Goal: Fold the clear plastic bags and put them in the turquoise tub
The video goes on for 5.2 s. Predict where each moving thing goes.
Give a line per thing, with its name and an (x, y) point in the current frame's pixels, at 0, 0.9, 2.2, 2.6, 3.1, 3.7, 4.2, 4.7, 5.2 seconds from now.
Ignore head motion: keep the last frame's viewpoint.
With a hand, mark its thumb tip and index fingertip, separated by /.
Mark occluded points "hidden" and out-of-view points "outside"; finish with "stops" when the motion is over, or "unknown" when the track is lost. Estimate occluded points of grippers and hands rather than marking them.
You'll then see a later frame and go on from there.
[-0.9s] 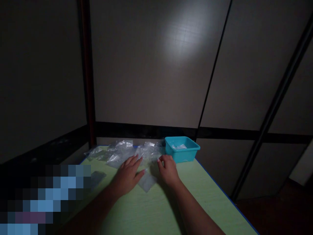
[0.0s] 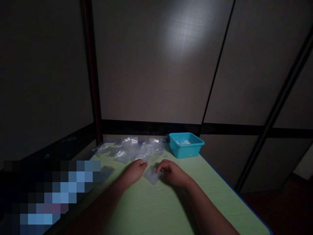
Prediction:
left hand: (147, 162)/(145, 169) (144, 155)/(143, 167) (140, 153)/(142, 165) (138, 153)/(142, 164) (144, 156)/(145, 168) (153, 173)/(147, 174) (151, 175)/(149, 173) (152, 175)/(150, 172) (154, 171)/(151, 167)
right hand: (164, 172)/(157, 174) (164, 176)/(154, 181) (162, 176)/(154, 180) (162, 175)/(154, 180) (163, 176)/(154, 179) (163, 176)/(154, 180) (161, 168)/(159, 160) (157, 173)/(159, 171) (159, 169)/(159, 171)

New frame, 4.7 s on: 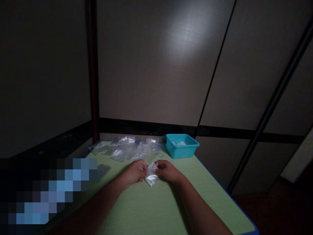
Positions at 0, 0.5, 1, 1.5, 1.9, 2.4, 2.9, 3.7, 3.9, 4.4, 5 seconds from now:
small folded clear plastic bag: (152, 174) (153, 172) (152, 166) (152, 168) (151, 170) (151, 171) (152, 167) (159, 162) (166, 159) (174, 177) (181, 152)
turquoise plastic tub: (182, 146) (182, 146) (182, 146) (182, 146) (182, 146) (182, 146) (182, 146) (182, 146) (181, 144) (179, 153) (180, 163)
left hand: (148, 173)/(146, 171) (151, 170)/(148, 166) (153, 167)/(154, 168) (152, 165)/(153, 166) (151, 161)/(151, 167) (152, 163)/(151, 167) (154, 172)/(154, 171) (148, 162)/(147, 166) (149, 164)/(147, 170) (149, 163)/(149, 168) (149, 163)/(150, 167)
right hand: (153, 172)/(155, 170) (155, 168)/(155, 170) (157, 160)/(157, 163) (156, 161)/(157, 164) (155, 163)/(157, 167) (155, 163)/(157, 167) (157, 160)/(159, 164) (164, 155)/(163, 157) (168, 154)/(168, 155) (174, 167)/(176, 170) (186, 144)/(186, 147)

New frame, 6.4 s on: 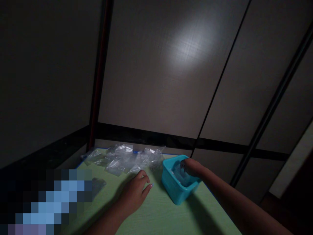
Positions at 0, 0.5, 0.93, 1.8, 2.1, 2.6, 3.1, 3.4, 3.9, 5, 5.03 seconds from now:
turquoise plastic tub: (180, 179) (180, 179) (180, 179) (180, 179) (181, 180) (183, 171) (182, 160) stops
thin clear plastic bag: hidden hidden hidden hidden hidden hidden hidden (126, 164) (140, 158) (154, 187) (154, 187)
left hand: (150, 185)/(151, 186) (150, 185)/(151, 186) (150, 185)/(151, 186) (150, 185)/(151, 183) (148, 183)/(146, 180) (143, 183)/(138, 170) (135, 173)/(126, 163) (134, 172)/(125, 164) (145, 175)/(146, 156) (155, 185)/(152, 171) (155, 185)/(152, 170)
right hand: (185, 169)/(183, 169) (184, 174)/(180, 171) (179, 170)/(176, 170) (185, 172)/(182, 168) (188, 180)/(183, 174) (185, 180)/(185, 180) (183, 166)/(182, 162) (179, 166)/(177, 158) (152, 176)/(154, 161) (160, 169)/(152, 177) (160, 169)/(151, 177)

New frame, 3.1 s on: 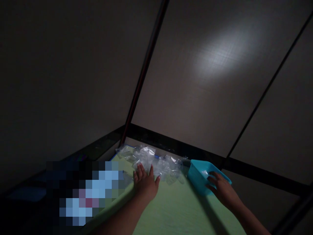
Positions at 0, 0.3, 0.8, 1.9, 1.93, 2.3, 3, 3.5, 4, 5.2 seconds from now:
thin clear plastic bag: hidden (151, 166) (167, 165) (177, 197) (178, 197) (173, 198) (173, 201) (177, 207) (175, 207) (171, 212)
left hand: (158, 177)/(151, 165) (158, 176)/(150, 166) (171, 183)/(174, 164) (179, 195)/(175, 180) (179, 196)/(175, 179) (171, 179)/(172, 181) (165, 172)/(163, 174) (179, 213)/(173, 213) (180, 204)/(169, 210) (179, 201)/(179, 219)
right hand: (208, 185)/(207, 180) (205, 184)/(203, 174) (177, 185)/(179, 171) (185, 181)/(176, 187) (186, 182)/(176, 187) (184, 183)/(172, 189) (181, 184)/(182, 195) (179, 189)/(181, 196) stops

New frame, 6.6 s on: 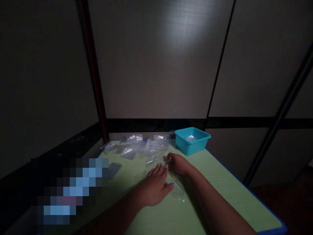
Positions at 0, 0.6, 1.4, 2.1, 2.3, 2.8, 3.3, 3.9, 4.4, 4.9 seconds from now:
left hand: (174, 185)/(169, 167) (170, 178)/(170, 165) (177, 203)/(177, 177) (178, 213)/(180, 183) (179, 212)/(180, 182) (166, 178)/(167, 169) (163, 176)/(157, 161) (170, 178)/(170, 167) (169, 182)/(168, 167) (155, 165)/(147, 152)
right hand: (171, 163)/(167, 161) (172, 173)/(166, 174) (166, 159)/(166, 165) (161, 170)/(158, 163) (163, 167)/(160, 158) (170, 151)/(170, 158) (165, 161)/(167, 161) (165, 184)/(164, 157) (170, 189)/(164, 158) (171, 196)/(161, 161)

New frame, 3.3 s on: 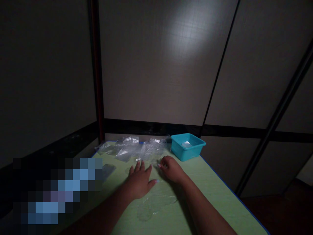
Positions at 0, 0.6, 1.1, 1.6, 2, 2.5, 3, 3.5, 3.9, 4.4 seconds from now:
left hand: (156, 181)/(152, 166) (163, 184)/(164, 172) (162, 187)/(162, 172) (150, 169)/(142, 156) (160, 184)/(159, 167) (159, 182)/(156, 165) (157, 207)/(158, 169) (159, 207)/(158, 169) (157, 204)/(155, 168) (156, 176)/(153, 161)
right hand: (160, 166)/(162, 166) (158, 190)/(159, 161) (162, 195)/(159, 163) (163, 202)/(155, 166) (160, 193)/(157, 163) (161, 195)/(157, 163) (158, 185)/(159, 160) (161, 170)/(162, 159) (161, 191)/(160, 161) (160, 168)/(163, 155)

